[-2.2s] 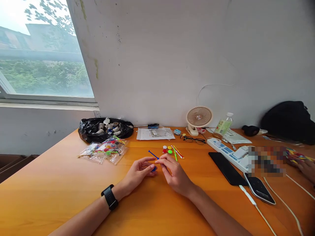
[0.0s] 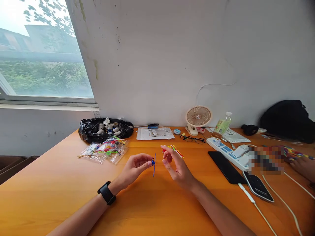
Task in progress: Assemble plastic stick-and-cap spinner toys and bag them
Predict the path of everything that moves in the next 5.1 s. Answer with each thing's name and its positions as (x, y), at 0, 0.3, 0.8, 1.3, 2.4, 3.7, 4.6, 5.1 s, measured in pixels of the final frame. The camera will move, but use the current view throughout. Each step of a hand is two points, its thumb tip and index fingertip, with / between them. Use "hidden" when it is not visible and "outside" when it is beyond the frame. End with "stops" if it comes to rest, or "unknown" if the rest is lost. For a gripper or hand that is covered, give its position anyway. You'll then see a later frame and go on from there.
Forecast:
blue plastic stick: (154, 165) (152, 164) (147, 154) (147, 156) (153, 162) (147, 152) (152, 167) (151, 166)
blue round cap: (153, 162) (152, 160) (146, 154) (146, 155) (152, 161) (147, 153) (151, 164) (152, 165)
left hand: (153, 163)/(154, 160) (151, 162)/(152, 159) (146, 155)/(146, 153) (145, 155)/(145, 153) (152, 163)/(153, 159) (148, 155)/(147, 154) (153, 167)/(154, 164) (150, 167)/(152, 168)
right hand: (164, 161)/(161, 148) (162, 164)/(161, 170) (170, 153)/(171, 172) (176, 145)/(175, 151) (164, 162)/(161, 146) (171, 154)/(174, 172) (176, 155)/(176, 155) (180, 153)/(180, 154)

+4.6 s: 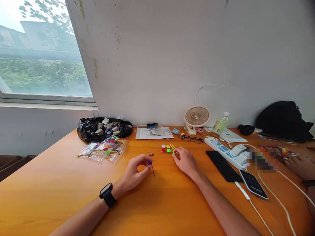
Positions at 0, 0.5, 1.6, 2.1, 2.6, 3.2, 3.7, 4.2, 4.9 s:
blue plastic stick: (152, 166) (151, 165) (149, 151) stops
blue round cap: (150, 163) (151, 164) (149, 152) stops
green plastic stick: (173, 150) (174, 149) (165, 147) (155, 154) (149, 162) (150, 166) (154, 163) (151, 159) (149, 157)
green round cap: (168, 151) (168, 151) (164, 155) (153, 163) (152, 161) (152, 163) (153, 162) (150, 159) (147, 156)
left hand: (152, 166)/(153, 163) (149, 166)/(151, 168) (154, 165)/(156, 161) (155, 165)/(156, 161) (154, 166)/(154, 160) (153, 166)/(154, 161) (153, 164)/(153, 159) (150, 158)/(150, 156) (146, 155)/(147, 153)
right hand: (174, 155)/(175, 154) (179, 152)/(178, 154) (164, 156)/(161, 153) (160, 159)/(157, 158) (157, 165)/(155, 165) (159, 163)/(156, 165) (166, 158)/(166, 144) (175, 146)/(173, 158) (177, 152)/(175, 153)

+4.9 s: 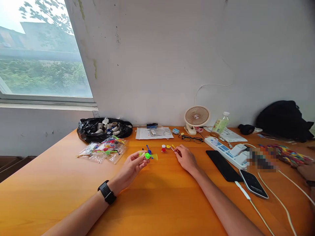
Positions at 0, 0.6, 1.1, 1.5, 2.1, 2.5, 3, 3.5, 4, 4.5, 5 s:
green plastic stick: (148, 157) (146, 155) (145, 156) (147, 160) (151, 165) (146, 162) (146, 158) stops
white plastic stick: (173, 149) (174, 150) (175, 149) (170, 149) (169, 150) (169, 150) (167, 148) (169, 150) (158, 168) (158, 163) (160, 165)
white round cap: (163, 146) (163, 146) (163, 146) (163, 146) (163, 146) (163, 146) (163, 146) (163, 146) (160, 168) stops
red round cap: (163, 149) (163, 149) (163, 149) (163, 149) (163, 149) (166, 152) (170, 152) stops
left hand: (146, 155)/(147, 153) (144, 155)/(145, 152) (145, 154)/(145, 151) (146, 156)/(147, 158) (150, 167)/(155, 166) (146, 162)/(148, 162) (150, 168)/(150, 169) (152, 171)/(157, 164) (157, 180)/(159, 169) (153, 169)/(158, 165) (155, 170)/(159, 168)
right hand: (177, 152)/(175, 153) (178, 152)/(177, 153) (179, 149)/(178, 151) (173, 150)/(170, 148) (172, 151)/(168, 151) (174, 152)/(170, 152) (173, 150)/(169, 151) (173, 152)/(169, 154) (166, 162)/(165, 167) (161, 165)/(159, 166) (163, 165)/(164, 166)

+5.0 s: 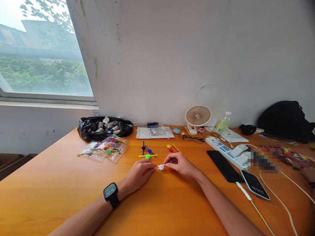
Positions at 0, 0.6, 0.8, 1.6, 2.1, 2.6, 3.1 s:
white plastic stick: (161, 165) (162, 167) (162, 167) (155, 158) (154, 159) (154, 155) (151, 155)
white round cap: (161, 168) (162, 169) (162, 169) (156, 158) (153, 161) (153, 157) (149, 155)
left hand: (155, 169)/(160, 168) (161, 176)/(164, 173) (160, 176)/(163, 172) (153, 160)/(157, 156) (154, 160)/(156, 159) (152, 158)/(153, 155) (149, 155)/(151, 153)
right hand: (164, 165)/(164, 165) (165, 168)/(165, 169) (164, 168)/(165, 168) (163, 159)/(162, 157) (161, 158)/(159, 158) (169, 151)/(170, 174) (181, 144)/(182, 147)

